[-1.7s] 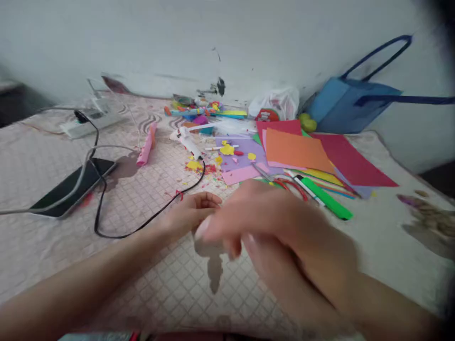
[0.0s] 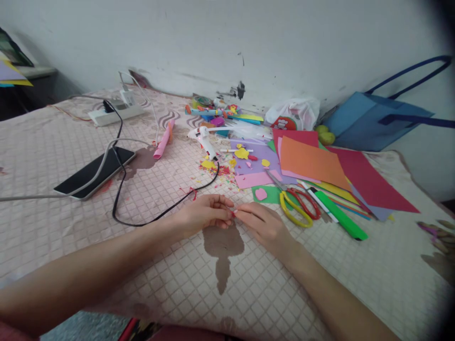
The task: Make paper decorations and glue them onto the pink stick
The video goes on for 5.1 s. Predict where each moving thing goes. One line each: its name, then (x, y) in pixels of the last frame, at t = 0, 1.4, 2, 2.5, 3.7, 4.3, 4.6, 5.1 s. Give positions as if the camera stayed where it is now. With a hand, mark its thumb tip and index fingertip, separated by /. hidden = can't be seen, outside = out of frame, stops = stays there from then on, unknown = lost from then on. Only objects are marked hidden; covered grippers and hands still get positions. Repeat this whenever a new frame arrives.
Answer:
left hand: (237, 216)/(234, 207) (237, 212)/(233, 202) (232, 212)/(237, 204) (235, 212)/(234, 203) (233, 214)/(234, 212) (232, 213)/(234, 214) (235, 215)/(236, 217) (235, 216)/(236, 218)
right hand: (245, 220)/(232, 217) (238, 213)/(238, 211) (238, 215)/(238, 213) (240, 215)/(240, 204) (238, 214)/(237, 215) (241, 213)/(240, 210) (241, 211)/(242, 214) (241, 211)/(241, 215)

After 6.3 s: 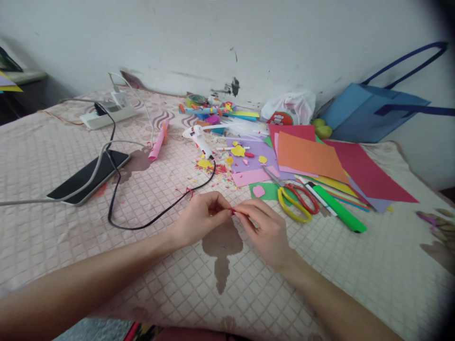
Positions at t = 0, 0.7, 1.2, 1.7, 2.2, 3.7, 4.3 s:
left hand: (231, 213)/(231, 213) (232, 214)/(231, 204) (234, 215)/(231, 207) (233, 213)/(230, 204) (234, 214)/(234, 212) stops

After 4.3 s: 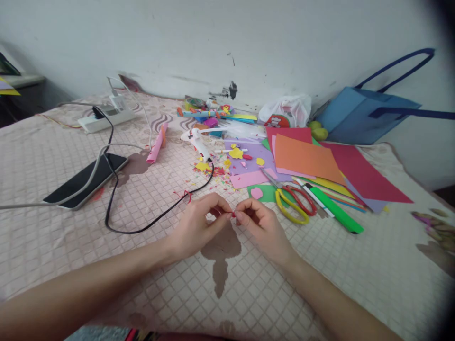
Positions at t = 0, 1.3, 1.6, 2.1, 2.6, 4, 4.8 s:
right hand: (237, 214)/(237, 215) (241, 220)/(232, 222) (239, 219)/(232, 224) (239, 217)/(237, 219) (238, 215)/(237, 216) (241, 217)/(240, 220) (242, 219)/(240, 223)

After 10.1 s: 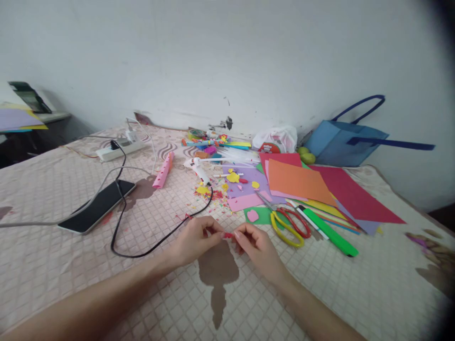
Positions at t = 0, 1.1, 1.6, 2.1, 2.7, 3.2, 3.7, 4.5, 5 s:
small red paper decoration: (228, 236) (195, 191) (159, 170) (156, 157) (164, 155) (163, 157) stops
white hot glue gun: (198, 170) (198, 170) (198, 170) (198, 170) (196, 168) (197, 156) (195, 157) (191, 158) (191, 159)
left hand: (225, 234)/(224, 239) (194, 191)/(194, 197) (158, 170)/(158, 175) (156, 157)/(157, 162) (163, 156)/(162, 160) (160, 156)/(161, 160) (159, 160)/(163, 159) stops
right hand: (235, 232)/(236, 241) (229, 241)/(231, 253) (200, 213)/(199, 221) (159, 173)/(162, 169) (197, 176)/(202, 169) (192, 162)/(195, 171) unknown

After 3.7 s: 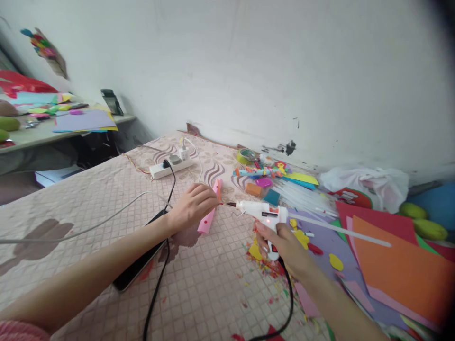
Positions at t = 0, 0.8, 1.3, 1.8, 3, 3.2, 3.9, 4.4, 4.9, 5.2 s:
small red paper decoration: (220, 203) (222, 208) (221, 208) hidden (217, 182) stops
white hot glue gun: (261, 211) (259, 217) (260, 218) (261, 216) (257, 220) stops

